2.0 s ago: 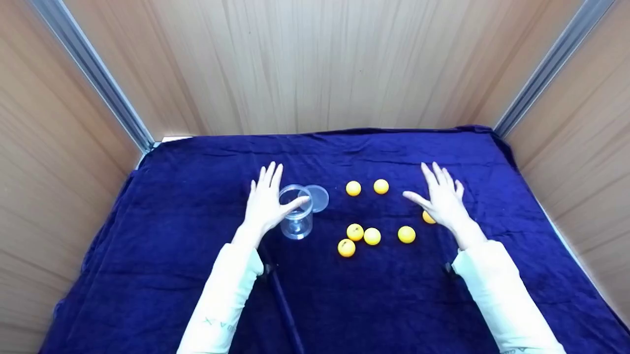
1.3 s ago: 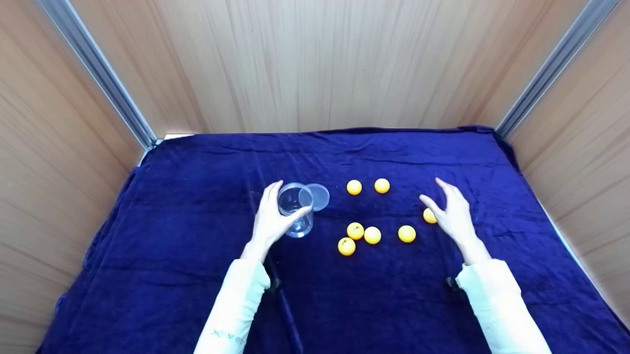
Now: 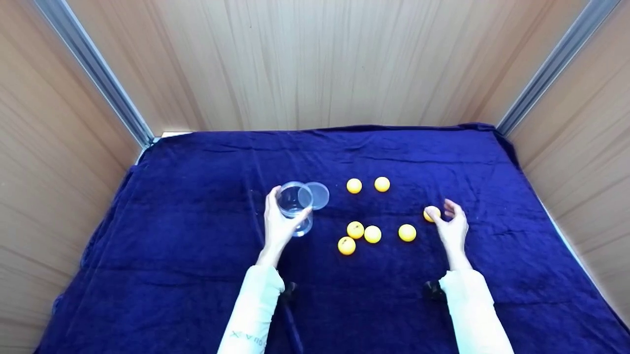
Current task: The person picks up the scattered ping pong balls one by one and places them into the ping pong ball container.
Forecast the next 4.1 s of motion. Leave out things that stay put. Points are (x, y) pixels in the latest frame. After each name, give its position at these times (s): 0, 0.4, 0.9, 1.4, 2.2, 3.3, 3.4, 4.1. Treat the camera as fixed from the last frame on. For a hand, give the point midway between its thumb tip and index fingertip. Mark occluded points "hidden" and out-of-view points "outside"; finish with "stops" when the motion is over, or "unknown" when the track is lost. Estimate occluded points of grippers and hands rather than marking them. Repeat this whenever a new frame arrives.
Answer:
orange ping pong ball: (431, 213) (432, 214) (431, 214) (431, 213) (431, 210) (385, 197) (380, 197) (346, 195)
right hand: (433, 206) (431, 208) (427, 212) (427, 214) (426, 210) (380, 197) (376, 197) (342, 196)

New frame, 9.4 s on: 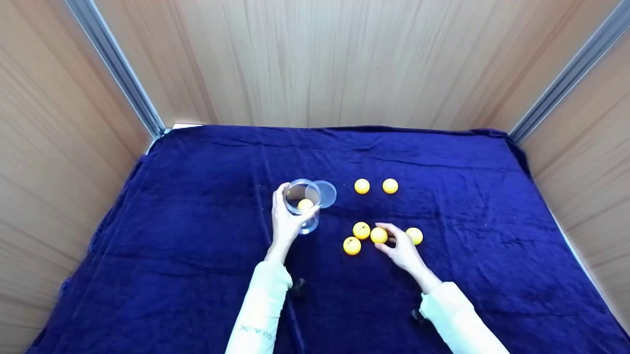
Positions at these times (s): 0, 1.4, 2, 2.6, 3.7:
orange ping pong ball: (379, 235) (370, 232) (357, 223) (340, 208) hidden
right hand: (371, 235) (363, 231) (349, 223) (332, 208) unknown

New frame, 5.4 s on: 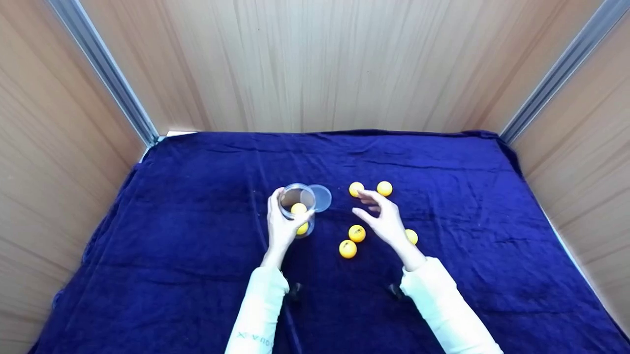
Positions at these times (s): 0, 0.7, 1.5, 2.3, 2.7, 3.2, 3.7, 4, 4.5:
orange ping pong ball: (409, 237) (409, 237) (409, 237) (409, 237) (409, 237) (409, 236) (404, 233) (400, 230) (381, 227)
right hand: (351, 202) (384, 213) (404, 226) (402, 235) (402, 238) (403, 237) (399, 232) (394, 230) (375, 227)

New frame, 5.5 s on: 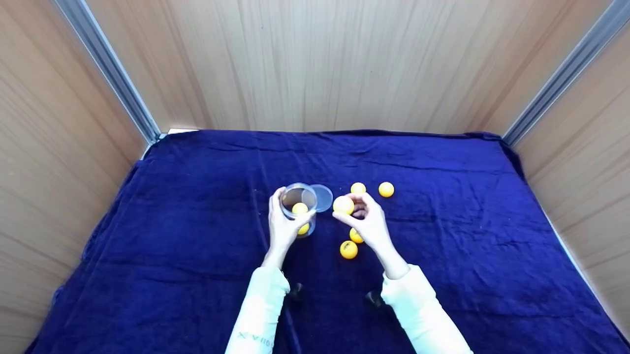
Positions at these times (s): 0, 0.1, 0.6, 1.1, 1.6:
orange ping pong ball: (344, 206) (339, 204) (322, 196) (310, 192) (298, 205)
right hand: (337, 206) (333, 204) (316, 197) (302, 192) (302, 189)

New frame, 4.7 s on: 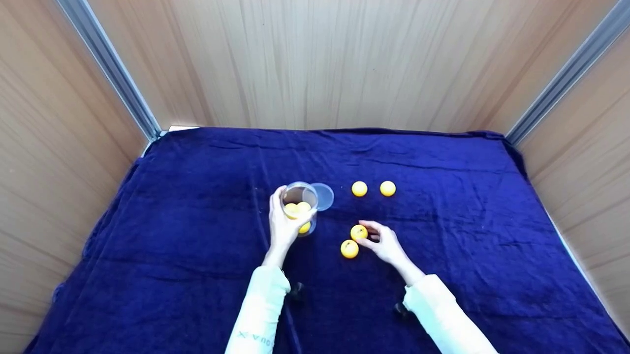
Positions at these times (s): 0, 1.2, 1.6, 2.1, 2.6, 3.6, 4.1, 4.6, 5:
orange ping pong ball with black logo: (358, 233) (356, 229) (352, 224) (343, 216) (328, 205) (310, 195) (303, 210) stops
right hand: (354, 232) (353, 229) (348, 223) (339, 215) (323, 205) (306, 193) (303, 192) (311, 199) (319, 208)

